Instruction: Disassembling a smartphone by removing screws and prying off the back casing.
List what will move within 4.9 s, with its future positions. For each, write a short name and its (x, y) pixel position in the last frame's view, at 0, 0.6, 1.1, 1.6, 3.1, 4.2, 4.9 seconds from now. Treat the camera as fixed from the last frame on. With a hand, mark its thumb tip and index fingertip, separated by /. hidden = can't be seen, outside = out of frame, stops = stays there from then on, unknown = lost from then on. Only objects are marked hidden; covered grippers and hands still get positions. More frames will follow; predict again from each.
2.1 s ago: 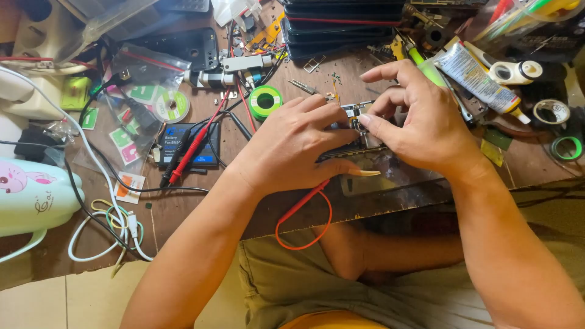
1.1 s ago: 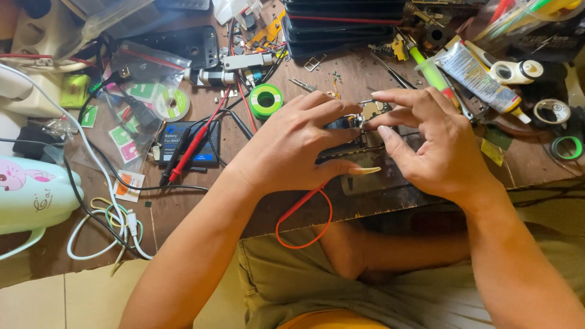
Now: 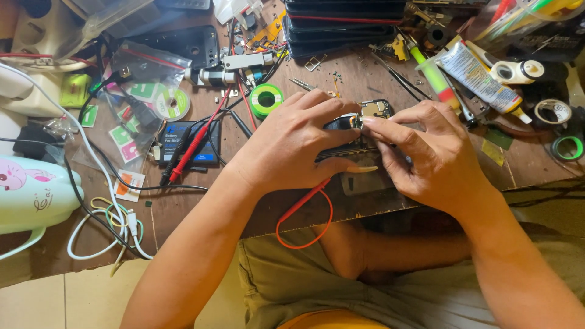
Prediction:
left hand: (355, 164)/(357, 135) (349, 159)/(356, 135) (347, 159)/(356, 136) (350, 159)/(357, 134) (358, 173)/(371, 146) stops
right hand: (383, 140)/(370, 119) (379, 149)/(364, 126) (377, 147)/(365, 134) (378, 150)/(370, 129) (410, 142)/(397, 124) (414, 145)/(399, 131) (406, 150)/(389, 136)

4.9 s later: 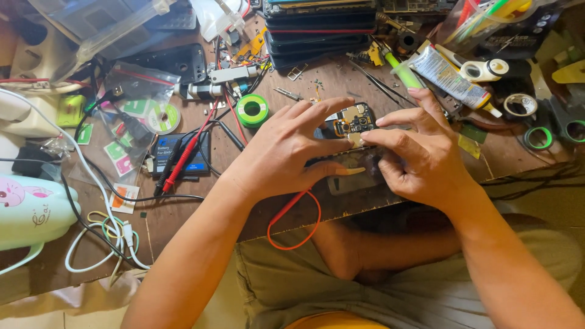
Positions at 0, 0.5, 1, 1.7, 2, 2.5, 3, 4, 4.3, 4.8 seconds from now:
black motherboard cover plate with camera window: hidden hidden hidden hidden hidden outside outside (363, 80) (373, 111) (341, 83)
left hand: (343, 169)/(352, 145) (346, 169)/(353, 145) (344, 169)/(353, 147) (346, 169)/(354, 146) (345, 170)/(352, 146) (351, 167)/(353, 148) (352, 155)/(341, 140) (349, 135)/(339, 121) (328, 118)/(334, 65) (329, 110)/(329, 71)
right hand: (386, 149)/(368, 136) (386, 150)/(369, 139) (384, 151)/(368, 140) (384, 151)/(367, 142) (384, 150)/(366, 141) (408, 99)/(400, 82) outside unknown

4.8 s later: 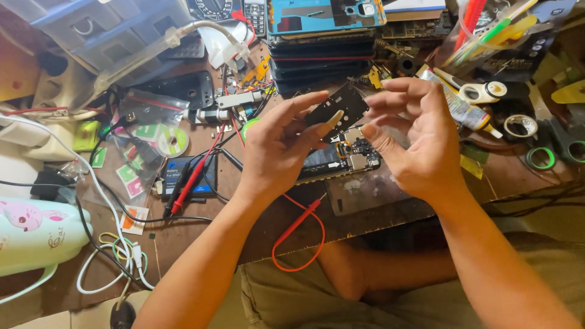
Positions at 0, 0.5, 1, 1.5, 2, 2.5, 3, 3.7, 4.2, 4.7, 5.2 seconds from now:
black motherboard cover plate with camera window: (336, 110) (370, 122) (374, 142) (374, 142) (371, 142) (369, 142) (365, 145) (356, 147) stops
left hand: (327, 133)/(326, 97) (331, 141)/(331, 104) (329, 158)/(342, 135) (328, 161)/(346, 142) (332, 161)/(343, 144) (329, 155)/(343, 140) (329, 151)/(337, 141) (329, 152)/(335, 140) (330, 156)/(338, 143) (335, 181)/(340, 114) (339, 192)/(335, 110)
right hand: (364, 135)/(387, 89) (388, 126)/(381, 98) (388, 139)/(377, 112) (389, 137)/(376, 114) (386, 138)/(374, 118) (386, 139)/(372, 119) (382, 139)/(368, 119) (375, 142)/(363, 117) (366, 183)/(349, 119) (367, 179)/(346, 117) (366, 174)/(345, 118)

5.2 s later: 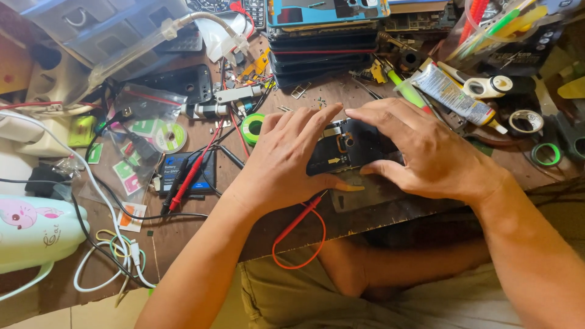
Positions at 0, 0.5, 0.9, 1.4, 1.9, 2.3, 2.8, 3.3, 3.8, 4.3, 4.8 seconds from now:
opened smartphone: (338, 146) (335, 140) (341, 141) (340, 142) (342, 144) (342, 144) (340, 143) (328, 139) (330, 135) (332, 135) (341, 141)
black motherboard cover plate with camera window: (364, 141) (362, 131) (364, 133) (366, 136) (368, 138) (367, 136) (365, 131) (353, 118) (354, 115) (357, 115) (363, 102)
left hand: (344, 187)/(340, 103) (333, 172)/(343, 107) (331, 172)/(348, 112) (332, 169)/(348, 127) (333, 173)/(351, 130) (335, 177)/(352, 126) (339, 177)/(344, 123) (339, 165)/(332, 116) (338, 163)/(331, 117) (343, 164)/(333, 116) (330, 138)/(322, 87)
right hand: (372, 169)/(350, 111) (375, 163)/(372, 91) (374, 114)/(362, 104) (368, 117)/(361, 108) (371, 115)/(365, 111) (382, 115)/(362, 105) (375, 111)/(359, 95) (372, 131)/(372, 80) (370, 130)/(379, 83) (364, 138)/(373, 88) (380, 121)/(392, 79)

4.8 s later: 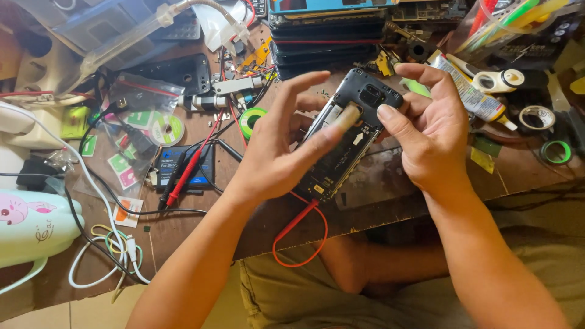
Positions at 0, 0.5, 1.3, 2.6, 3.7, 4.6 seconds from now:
opened smartphone: (346, 137) (327, 170) (325, 170) (333, 124) (330, 129) (316, 134)
black motherboard cover plate with camera window: (369, 96) (345, 123) (342, 126) (357, 100) (356, 105) (346, 114)
left hand: (334, 134)/(327, 80) (319, 120)/(336, 108) (322, 118)/(340, 116) (336, 159)/(351, 94) (319, 165)/(364, 126) (313, 157)/(358, 127)
right hand: (386, 116)/(400, 72) (366, 134)/(371, 88) (373, 121)/(361, 117) (382, 116)/(376, 118) (395, 113)/(382, 121) (425, 77)/(430, 70)

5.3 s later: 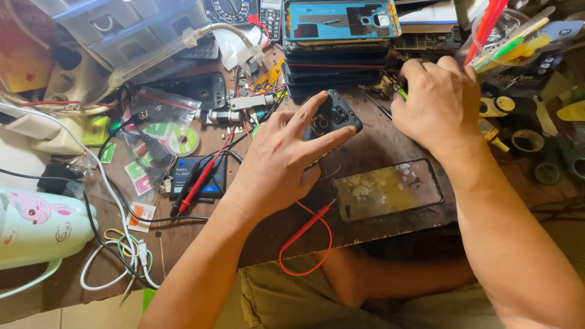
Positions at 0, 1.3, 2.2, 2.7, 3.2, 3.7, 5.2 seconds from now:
opened smartphone: (313, 131) (304, 132) (333, 156) (330, 160) (329, 163) (327, 164) (334, 160)
black motherboard cover plate with camera window: (338, 114) (323, 109) (361, 145) (357, 149) (356, 153) (354, 153) (362, 152)
lime green screwdriver: (403, 93) hidden (407, 92) (403, 104) (387, 100) (374, 91) (421, 105)
left hand: (308, 162)/(351, 129) (300, 162)/(338, 121) (342, 186)/(372, 160) (340, 196)/(363, 166) (343, 196)/(362, 168) (344, 195)/(362, 170) (346, 192)/(367, 168)
right hand: (402, 91)/(412, 79) (457, 21)/outside (413, 96)/(428, 67) (393, 101)/(409, 83) (367, 115)/(366, 99) (354, 108)/(356, 95) (395, 122)/(404, 104)

